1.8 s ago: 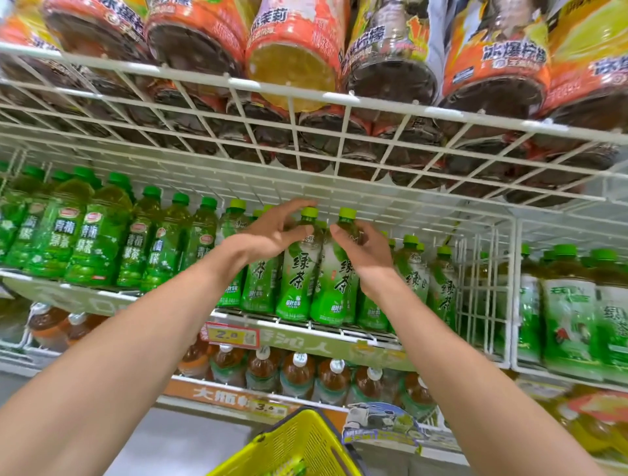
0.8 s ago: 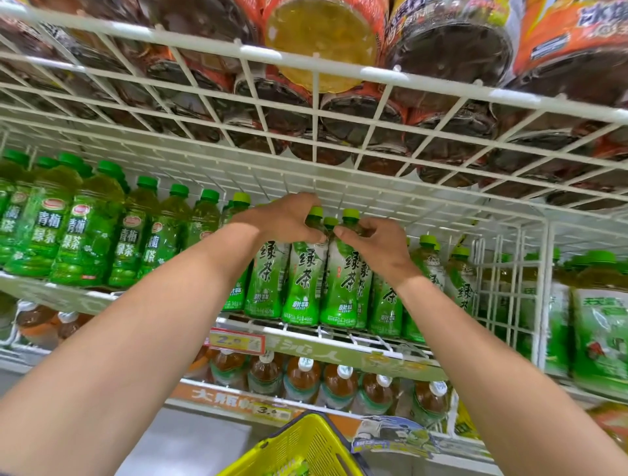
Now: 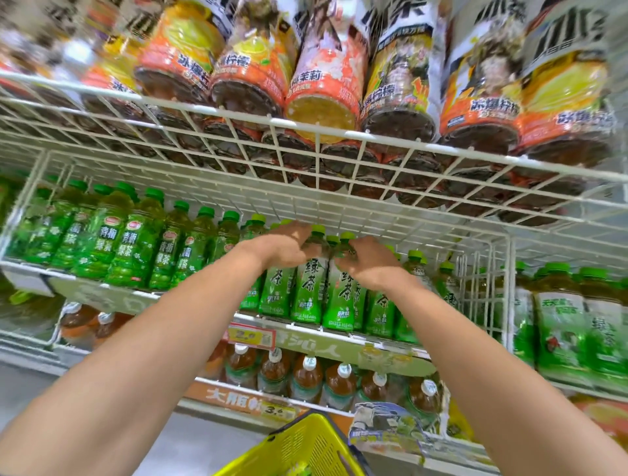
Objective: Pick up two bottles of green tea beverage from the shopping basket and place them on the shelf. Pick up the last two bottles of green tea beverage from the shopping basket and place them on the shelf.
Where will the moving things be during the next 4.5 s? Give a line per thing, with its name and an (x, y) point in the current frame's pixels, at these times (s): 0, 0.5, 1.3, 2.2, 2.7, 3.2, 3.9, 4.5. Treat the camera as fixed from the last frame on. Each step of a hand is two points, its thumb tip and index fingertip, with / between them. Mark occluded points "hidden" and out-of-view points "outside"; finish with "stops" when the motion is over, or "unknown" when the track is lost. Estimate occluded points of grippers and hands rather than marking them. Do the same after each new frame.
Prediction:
green tea bottle: hidden outside outside outside outside outside outside (403, 326)
green tea bottle: hidden outside outside outside outside outside (278, 440) (431, 318)
left hand: (321, 251)/(310, 239) (245, 326)/(215, 303) outside outside outside outside (253, 385)/(220, 345) (409, 282)/(367, 239)
right hand: (334, 260)/(350, 262) (268, 332)/(284, 277) outside/(212, 452) outside outside outside (265, 397)/(283, 343) (411, 290)/(431, 250)

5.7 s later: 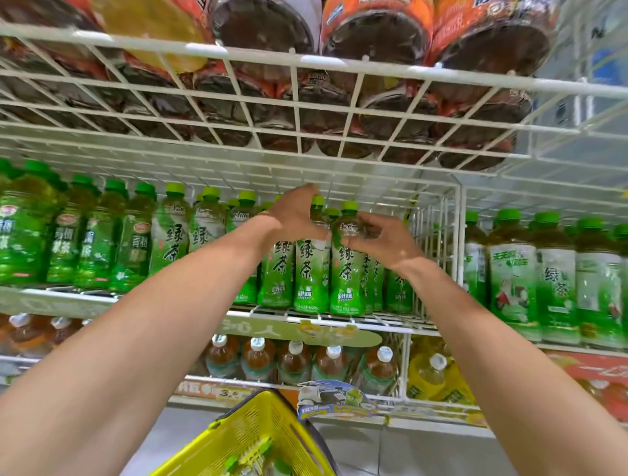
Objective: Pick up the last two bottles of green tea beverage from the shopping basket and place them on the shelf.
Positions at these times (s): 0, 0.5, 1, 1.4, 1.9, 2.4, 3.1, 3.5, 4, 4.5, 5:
green tea bottle: (348, 261) (348, 261) (362, 256) (393, 265) (398, 267) (394, 267) (401, 276) stops
green tea bottle: (237, 469) (237, 469) (237, 469) (237, 469) (237, 469) (237, 469) (237, 469) (237, 469) (237, 469) (237, 469) outside
green tea bottle: (276, 464) (276, 464) (276, 464) (276, 464) (276, 464) (276, 464) (276, 464) (276, 464) (276, 464) (276, 464) outside
left hand: (329, 237)/(316, 190) (329, 236)/(317, 189) (331, 237)/(318, 190) (331, 234)/(318, 187) (331, 234)/(319, 188) (331, 236)/(320, 194) (324, 222)/(309, 200) (156, 295)/(128, 282) (61, 448)/(39, 446) outside outside
right hand: (339, 244)/(355, 215) (335, 240)/(355, 213) (355, 238)/(371, 208) (387, 253)/(399, 227) (383, 252)/(399, 219) (383, 249)/(405, 228) (357, 231)/(373, 206) (219, 281)/(241, 238) (104, 438)/(123, 388) outside/(236, 469) outside

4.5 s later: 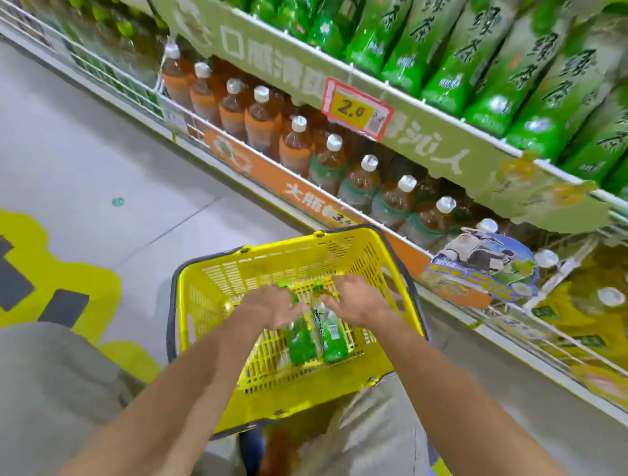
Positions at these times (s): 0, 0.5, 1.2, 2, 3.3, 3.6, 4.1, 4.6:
green tea bottle: (297, 329) (292, 324) (298, 287) (412, 86) outside outside (617, 112) outside
green tea bottle: (330, 325) (320, 333) (331, 291) (456, 127) outside outside outside outside
left hand: (305, 302)/(285, 298) (299, 317)/(278, 327) (306, 285)/(296, 284) (455, 78)/(399, 84) outside outside outside outside
right hand: (324, 294)/(337, 283) (306, 317)/(326, 297) (320, 278)/(336, 252) (484, 56)/(509, 38) outside outside outside outside

